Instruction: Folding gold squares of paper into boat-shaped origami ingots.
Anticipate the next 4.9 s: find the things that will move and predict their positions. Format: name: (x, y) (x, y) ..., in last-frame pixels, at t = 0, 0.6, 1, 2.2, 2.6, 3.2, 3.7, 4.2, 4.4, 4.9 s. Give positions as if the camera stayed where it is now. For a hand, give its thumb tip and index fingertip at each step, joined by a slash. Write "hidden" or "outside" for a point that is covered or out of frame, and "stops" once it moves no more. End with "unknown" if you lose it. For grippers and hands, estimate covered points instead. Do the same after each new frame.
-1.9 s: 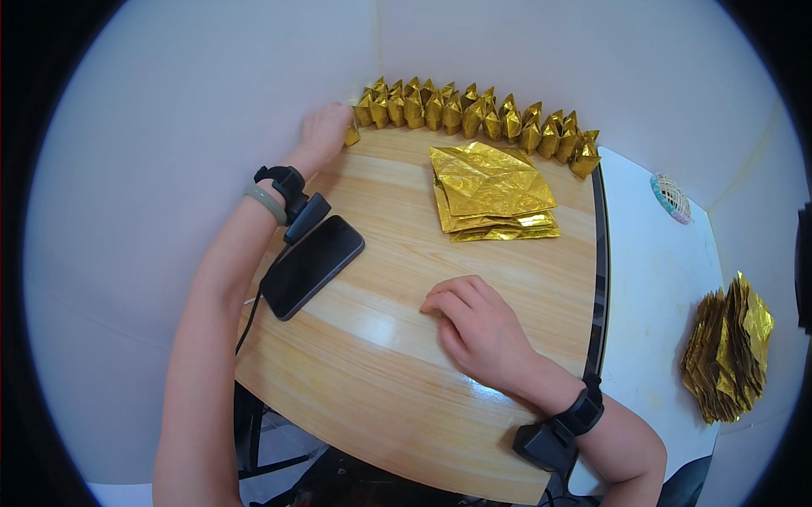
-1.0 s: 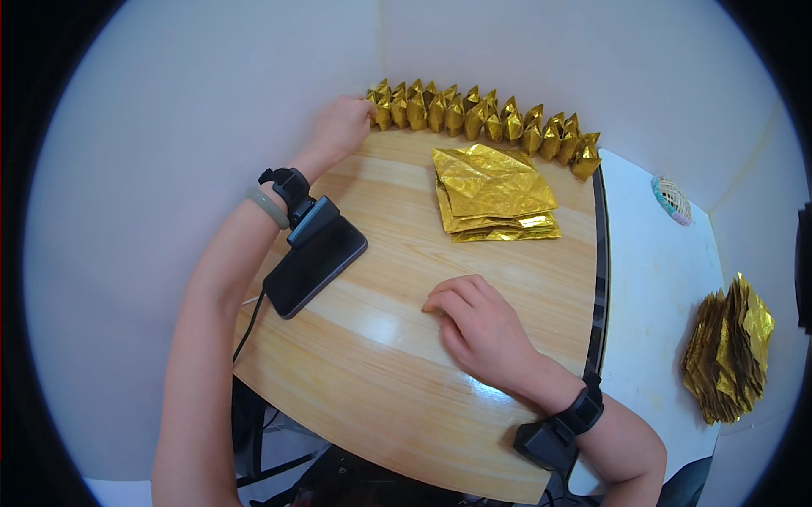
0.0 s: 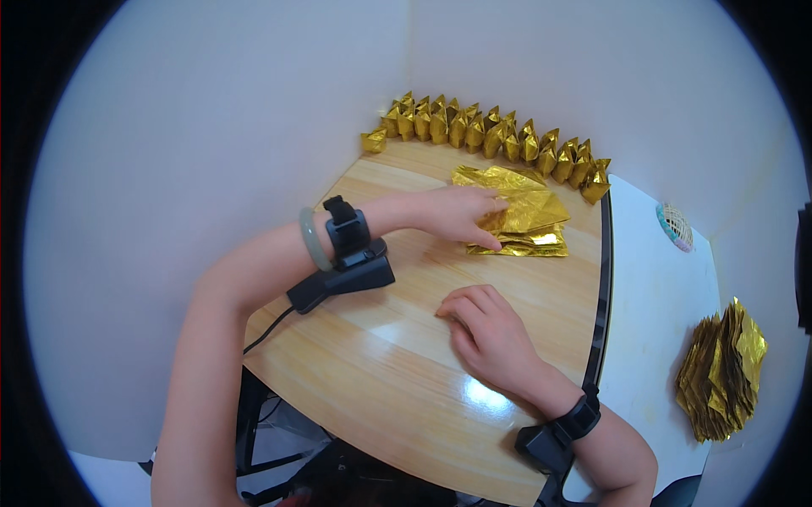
gold foil paper sheet: (514, 199) (532, 175) (508, 226) (476, 337) (487, 306) (491, 299) (489, 301) (491, 297) (492, 297) (485, 298)
left hand: (492, 238)/(500, 202) (496, 166)/(499, 163) (444, 221)/(449, 214) (429, 334)/(452, 320) (441, 309)/(458, 299) (449, 340)/(478, 322) (440, 365)/(483, 332) (433, 352)/(476, 324) (433, 347)/(477, 315) (436, 319)/(466, 286)
right hand: (458, 327)/(449, 314) (478, 292)/(483, 270) (515, 266)/(532, 240) (520, 349)/(493, 315) (509, 331)/(509, 309) (507, 328)/(525, 264) (481, 368)/(501, 290) (494, 349)/(515, 282) (500, 337)/(516, 279) (503, 337)/(511, 293)

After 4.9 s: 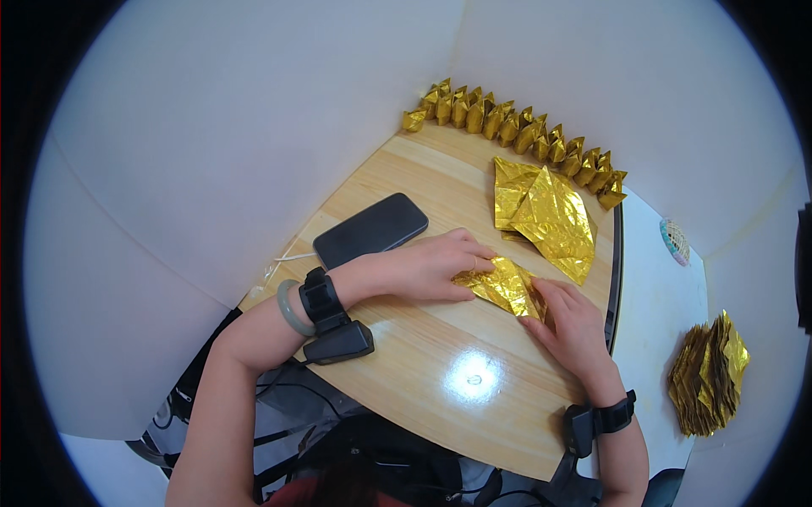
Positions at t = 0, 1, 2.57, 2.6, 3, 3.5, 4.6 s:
gold foil paper sheet: (504, 284) (514, 307) (492, 287) (491, 287) (502, 287) (504, 296) (501, 297)
left hand: (466, 298)/(495, 270) (480, 289)/(500, 277) (471, 308)/(494, 306) (470, 306)/(490, 305) (475, 305)/(484, 298) (476, 312)/(489, 302) (469, 302)/(480, 293)
right hand: (525, 321)/(538, 280) (547, 301)/(542, 290) (508, 343)/(509, 299) (507, 345)/(508, 302) (493, 367)/(480, 329) (537, 307)/(533, 287) (521, 321)/(520, 308)

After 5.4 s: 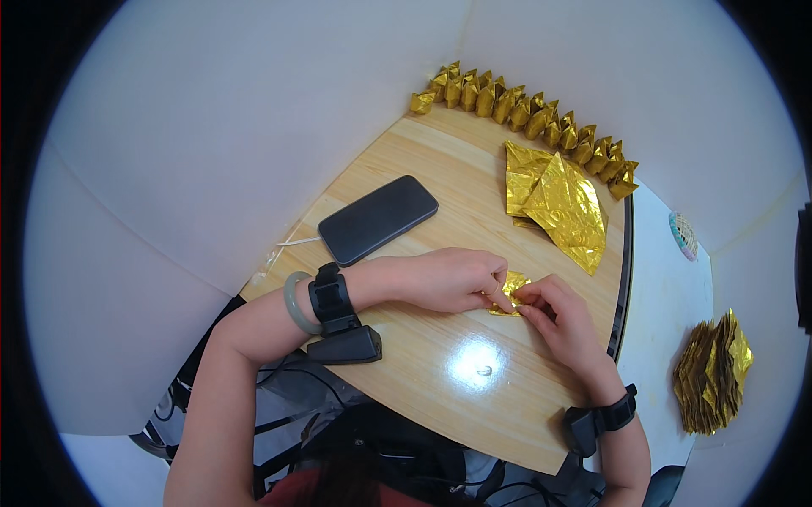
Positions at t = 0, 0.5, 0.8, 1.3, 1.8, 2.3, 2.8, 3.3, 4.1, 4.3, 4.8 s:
gold foil paper sheet: (511, 293) (516, 294) (512, 292) (518, 282) (512, 288) (509, 283) (518, 281) (510, 288) (508, 300) (504, 302) (503, 311)
left hand: (489, 310)/(510, 312) (484, 313)/(509, 307) (483, 302)/(508, 267) (488, 280)/(492, 261) (484, 295)/(497, 278) (485, 298)/(510, 257) (490, 301)/(509, 255) (489, 307)/(503, 277) (496, 291)/(494, 281) (492, 296)/(486, 285) (487, 308)/(481, 294)
right hand: (524, 312)/(523, 294) (528, 309)/(541, 288) (529, 309)/(551, 286) (537, 303)/(548, 291) (539, 310)/(535, 289) (502, 337)/(532, 270) (521, 315)/(563, 264) (530, 312)/(532, 291) (530, 303)/(543, 306) (526, 306)/(542, 305) (527, 309)/(542, 304)

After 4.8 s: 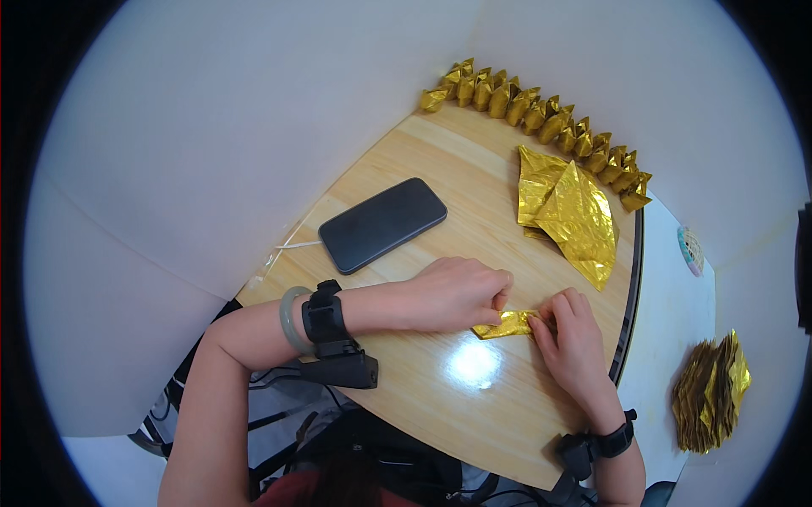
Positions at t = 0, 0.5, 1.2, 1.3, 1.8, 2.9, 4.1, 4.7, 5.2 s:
gold foil paper sheet: (509, 324) (509, 324) (508, 327) (509, 329) (522, 325) (523, 335) (512, 327) (515, 324) (504, 331)
left hand: (493, 322)/(488, 307) (492, 322)/(490, 308) (505, 325)/(507, 311) (501, 326)/(503, 314) (500, 329)/(500, 320) (495, 309)/(507, 310) stops
right hand: (533, 323)/(549, 319) (534, 322)/(550, 316) (531, 319)/(541, 308) (527, 321)/(541, 308) (550, 312)/(574, 302) (527, 365)/(524, 327) (527, 339)/(532, 329) (529, 329)/(539, 328) (524, 323)/(533, 311)

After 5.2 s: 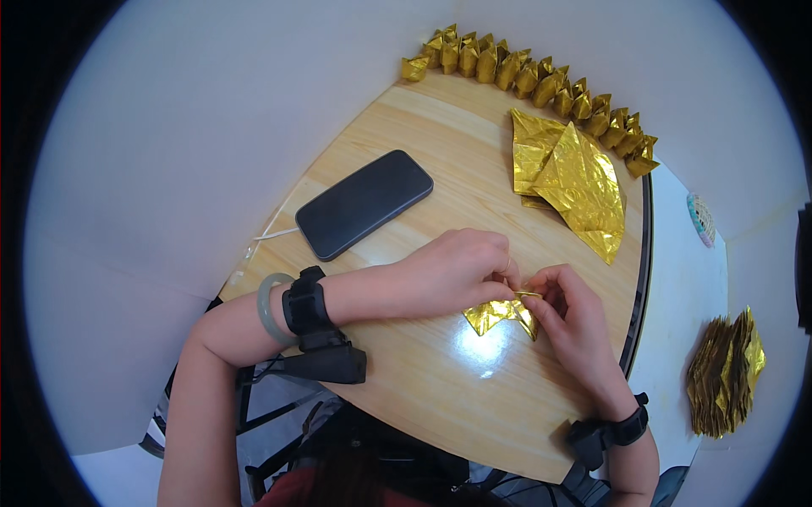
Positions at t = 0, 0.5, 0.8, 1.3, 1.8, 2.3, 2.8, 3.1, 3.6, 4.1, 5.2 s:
gold foil paper sheet: (504, 312) (501, 313) (503, 310) (502, 308) (502, 309) (503, 309) (507, 332) (508, 332) (501, 331) (502, 329) (501, 338)
left hand: (501, 301)/(504, 289) (502, 291)/(495, 284) (498, 290)/(492, 283) (492, 310)/(508, 282) (490, 310)/(509, 286) (490, 301)/(507, 289) (493, 304)/(505, 291) (505, 317)/(513, 293) (493, 324)/(497, 304) (491, 321)/(506, 292) (514, 310)/(509, 295)
right hand: (526, 303)/(536, 288) (515, 309)/(533, 257) (525, 324)/(538, 265) (531, 327)/(532, 300) (543, 322)/(543, 308) (543, 328)/(539, 320) (546, 318)/(539, 308) (550, 314)/(544, 303) (550, 321)/(546, 319) (540, 316)/(547, 286) (527, 304)/(530, 307)

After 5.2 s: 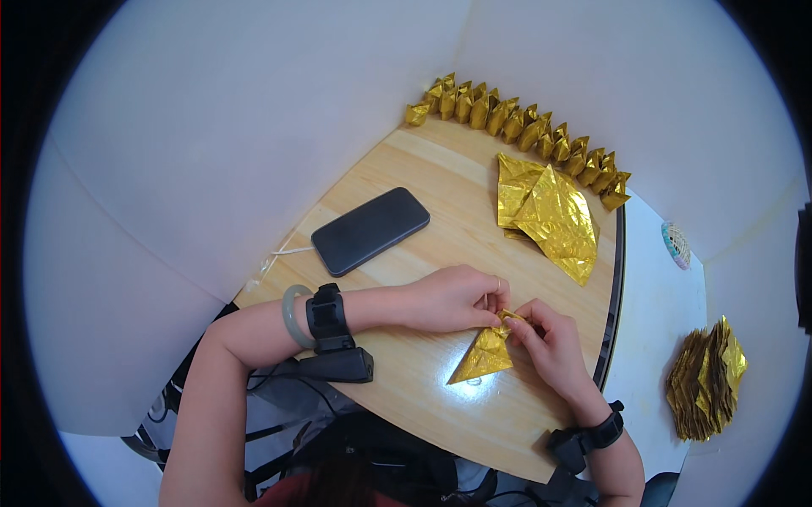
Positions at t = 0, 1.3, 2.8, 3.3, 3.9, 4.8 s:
gold foil paper sheet: (487, 351) (526, 293) (495, 325) stops
left hand: (498, 325)/(494, 313) (501, 270)/(503, 260) (482, 313)/(492, 314) (481, 322)/(492, 314) stops
right hand: (510, 321)/(513, 325) (515, 337)/(543, 271) (524, 337)/(519, 317) (511, 324)/(519, 311) (517, 331)/(516, 316) (526, 333)/(516, 313)

